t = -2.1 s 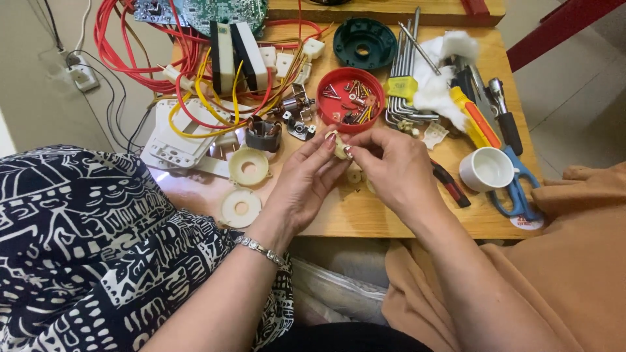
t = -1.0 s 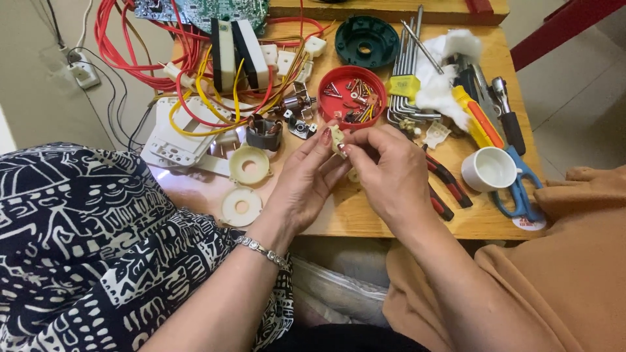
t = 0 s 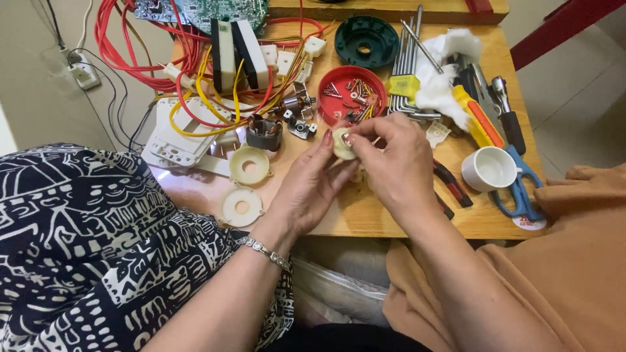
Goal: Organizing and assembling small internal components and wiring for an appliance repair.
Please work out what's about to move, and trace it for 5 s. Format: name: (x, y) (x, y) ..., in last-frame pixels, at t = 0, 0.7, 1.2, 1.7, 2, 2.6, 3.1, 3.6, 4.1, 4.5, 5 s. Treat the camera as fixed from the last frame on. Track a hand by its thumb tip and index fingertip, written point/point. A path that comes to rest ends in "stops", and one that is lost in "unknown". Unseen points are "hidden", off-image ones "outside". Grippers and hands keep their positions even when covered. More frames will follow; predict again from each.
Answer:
cream plastic gear carrier disc with metal shaft: (343, 144) (337, 144) (336, 146) (340, 148) (330, 147) (337, 152) (340, 153) (344, 153) (344, 157) (349, 145) (342, 152)
left hand: (329, 134)/(344, 123) (321, 126)/(340, 117) (324, 128)/(339, 123) (332, 133)/(345, 133) (311, 126)/(331, 124) (335, 130)/(338, 130) (352, 143)/(349, 136) (361, 144)/(357, 136) (337, 129)/(351, 133) (330, 134)/(349, 135) (330, 134)/(346, 129)
right hand: (356, 142)/(353, 136) (349, 149)/(352, 147) (344, 156)/(348, 152) (354, 151)/(352, 145) (350, 154)/(349, 148) (347, 154)/(348, 151) (354, 154)/(352, 155) (358, 147)/(359, 155) (352, 144)/(351, 138) (361, 141)/(363, 136) (346, 148)/(346, 144)

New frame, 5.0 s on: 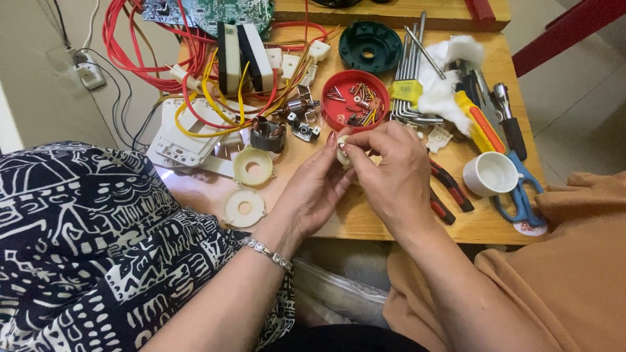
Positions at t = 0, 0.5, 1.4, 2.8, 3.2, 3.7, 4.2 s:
cream plastic gear carrier disc with metal shaft: (343, 152) (353, 151) (356, 153) (340, 139) (340, 136) (349, 139) (338, 151)
left hand: (332, 134)/(348, 129) (334, 135)/(352, 131) (342, 138)/(357, 134) (341, 144)/(334, 121) (327, 136)/(328, 116) (355, 149)/(344, 134) (356, 166)/(338, 134)
right hand: (348, 148)/(347, 144) (365, 138)/(365, 135) (366, 134)/(366, 127) (349, 151)/(352, 149) (380, 135)/(377, 128) (365, 137)/(362, 125) (357, 148)/(358, 139)

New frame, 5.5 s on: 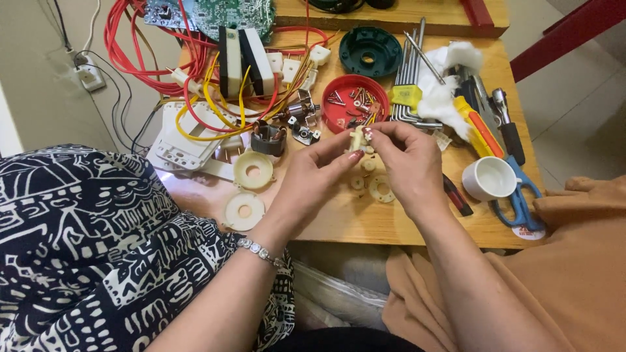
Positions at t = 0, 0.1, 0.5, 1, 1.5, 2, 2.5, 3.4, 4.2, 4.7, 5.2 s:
cream plastic gear carrier disc with metal shaft: (356, 141) (353, 142) (358, 137) (339, 139) (347, 146) (358, 153) (346, 145) (358, 144) (334, 135) (337, 136) (345, 144)
small stained cotton wad: (365, 133) (361, 135) (369, 134) (350, 147) (351, 147) (353, 146) (355, 146) hidden (376, 122) hidden hidden
left hand: (362, 158)/(354, 131) (358, 156)/(350, 131) (358, 148)/(347, 121) (337, 138)/(336, 132) (354, 154)/(347, 135) (365, 176)/(354, 141) (343, 147)/(343, 131) (364, 160)/(353, 135) (321, 132)/(325, 117) (324, 134)/(325, 119) (335, 138)/(340, 124)
right hand: (373, 138)/(368, 129) (369, 137)/(365, 130) (373, 134)/(370, 129) (361, 152)/(359, 148) (358, 147)/(357, 141) (360, 144)/(363, 150) (367, 146)/(363, 144) (370, 145)/(368, 145) (390, 126)/(386, 122) (348, 150)/(350, 147) (363, 144)/(367, 143)

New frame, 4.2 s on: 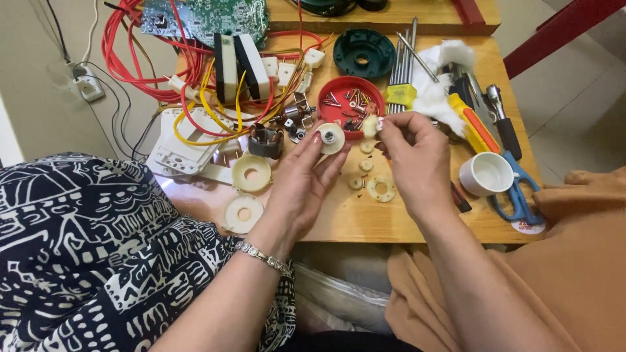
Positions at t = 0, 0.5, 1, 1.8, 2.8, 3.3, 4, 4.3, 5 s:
cream plastic gear carrier disc with metal shaft: (330, 139) (333, 139) (341, 147) (319, 165) hidden hidden hidden hidden hidden
small stained cotton wad: (371, 125) hidden hidden (390, 141) (380, 159) (365, 155) (344, 148) (366, 138) (350, 141)
small cream plastic gear: (366, 165) (366, 165) (366, 165) (366, 165) (364, 162) (355, 154) (340, 153) (354, 155) (347, 152)
left hand: (317, 136)/(321, 121) (320, 137)/(321, 123) (331, 141)/(335, 127) (315, 150)/(320, 148) (337, 155)/(346, 142) (347, 159)/(355, 139) (336, 159)/(340, 153) (350, 164)/(350, 158) (345, 159)/(346, 151)
right hand: (385, 128)/(381, 125) (343, 153)/(346, 150) (359, 147)/(363, 146) (401, 142)/(387, 132) (364, 168)/(379, 158) (358, 155)/(360, 152) (354, 153)/(355, 141) (370, 141)/(370, 136) (354, 145)/(352, 135)

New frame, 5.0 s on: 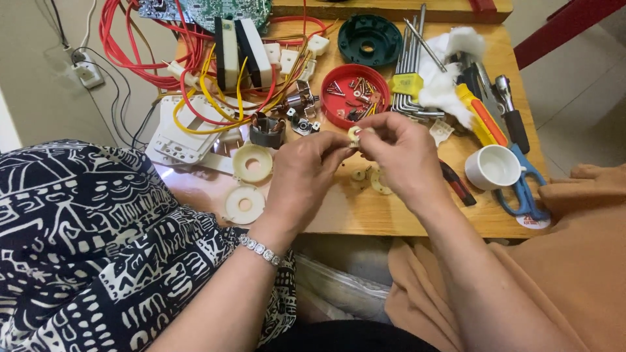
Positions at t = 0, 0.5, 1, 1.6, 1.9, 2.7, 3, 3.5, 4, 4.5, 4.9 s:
small stained cotton wad: (355, 133) (358, 137) (356, 140) (360, 148) (370, 136) (361, 128) (360, 122) (360, 117) (362, 114) (356, 117) (358, 118)
small cream plastic gear: (353, 144) (349, 136) (349, 137) (353, 145) (361, 144) (350, 123) (344, 125) (337, 124) (333, 120) (336, 126) (344, 123)
left hand: (350, 151)/(352, 144) (344, 143)/(346, 135) (343, 143)/(345, 136) (346, 150)/(351, 143) (352, 149)/(355, 142) (354, 135)/(348, 103) (342, 126)/(341, 108) (326, 119)/(337, 112) (319, 114)/(334, 111) (325, 125)/(330, 107) (332, 126)/(343, 120)
right hand: (359, 137)/(358, 127) (361, 140)/(362, 127) (361, 141)/(359, 129) (362, 147)/(362, 138) (375, 136)/(373, 130) (361, 129)/(369, 121) (369, 122)/(373, 116) (367, 120)/(373, 105) (368, 115)/(375, 98) (366, 123)/(368, 107) (364, 121)/(372, 104)

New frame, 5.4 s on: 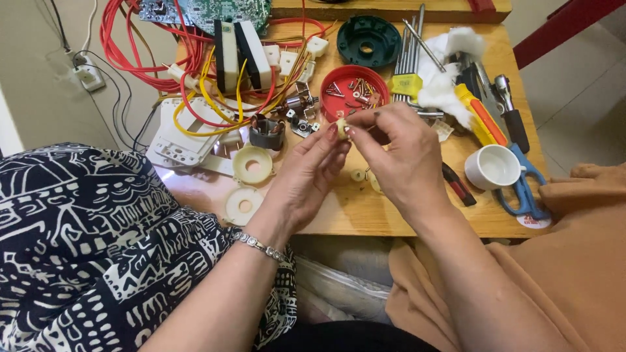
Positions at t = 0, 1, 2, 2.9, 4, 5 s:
small stained cotton wad: (345, 127) hidden (391, 139) (376, 146) (349, 125) (349, 124)
small cream plastic gear: (340, 128) (342, 139) (334, 152) (330, 154) hidden hidden
small cream plastic gear: (369, 139) (369, 139) (369, 139) (361, 144) (342, 128) (344, 131)
left hand: (332, 130)/(339, 126) (335, 131)/(341, 132) (334, 159)/(337, 144) (323, 143)/(325, 126) (332, 126)/(341, 130) (338, 127)/(342, 126)
right hand: (351, 133)/(349, 121) (348, 145)/(353, 142) (387, 143)/(384, 131) (363, 152)/(371, 141) (360, 131)/(355, 118) (355, 130)/(357, 125)

